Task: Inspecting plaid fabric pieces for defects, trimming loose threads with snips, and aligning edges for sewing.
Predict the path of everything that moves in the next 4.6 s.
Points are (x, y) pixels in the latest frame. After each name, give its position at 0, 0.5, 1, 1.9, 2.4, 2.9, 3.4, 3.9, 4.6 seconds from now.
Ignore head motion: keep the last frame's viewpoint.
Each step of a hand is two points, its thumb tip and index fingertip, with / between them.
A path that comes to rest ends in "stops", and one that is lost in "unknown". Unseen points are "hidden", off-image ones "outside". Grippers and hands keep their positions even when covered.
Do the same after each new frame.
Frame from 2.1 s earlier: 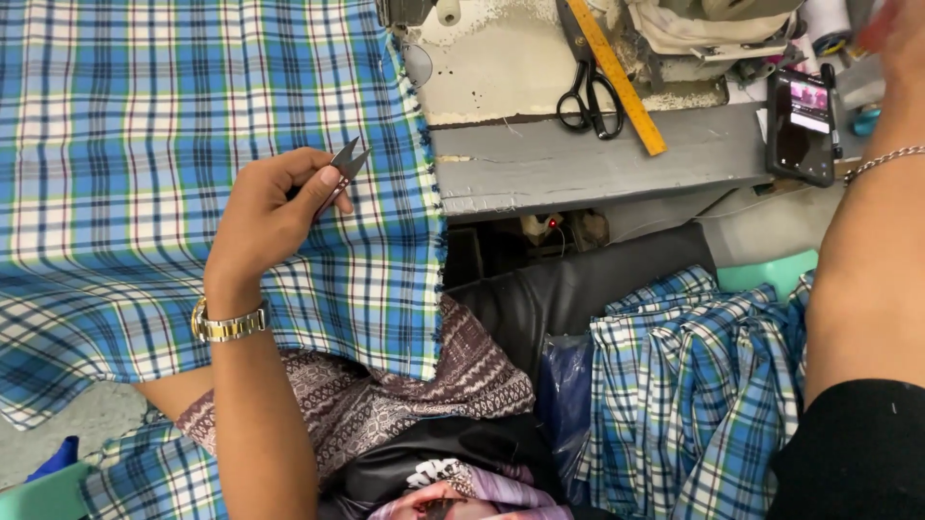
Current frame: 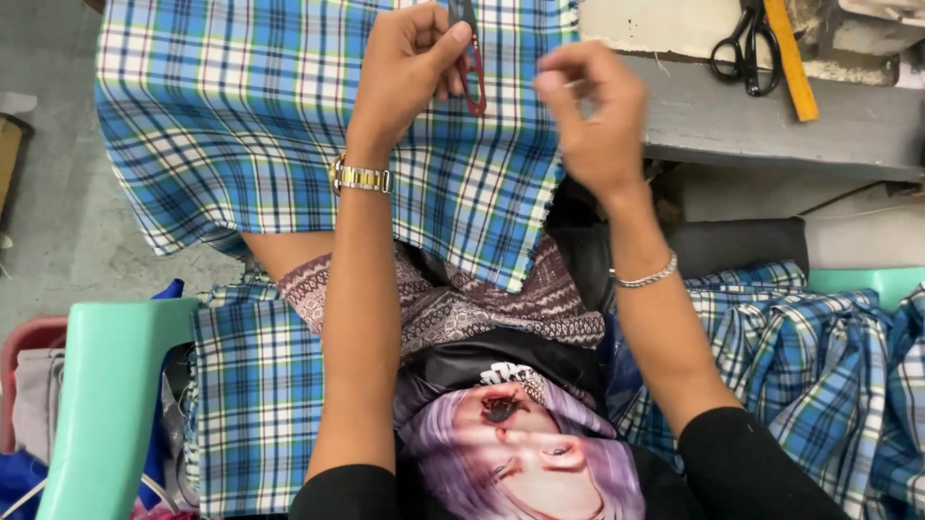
red-handled thread snips: (468, 55) (489, 20) outside outside outside (476, 20) (482, 51) (482, 32) (485, 8)
blue plaid fabric piece: (330, 116) (330, 116) (337, 27) outside outside stops
left hand: (471, 26)/(459, 67) outside/(391, 1) outside (463, 40)/(427, 16) (447, 19)/outside outside (457, 9)/(433, 10) (457, 7)/(435, 5) outside
right hand: (542, 75)/(539, 71) (482, 46)/(469, 53) outside/(552, 7) outside outside (473, 21)/(498, 25) (480, 57)/(512, 49) (484, 37)/(524, 35) (480, 7)/(516, 26)

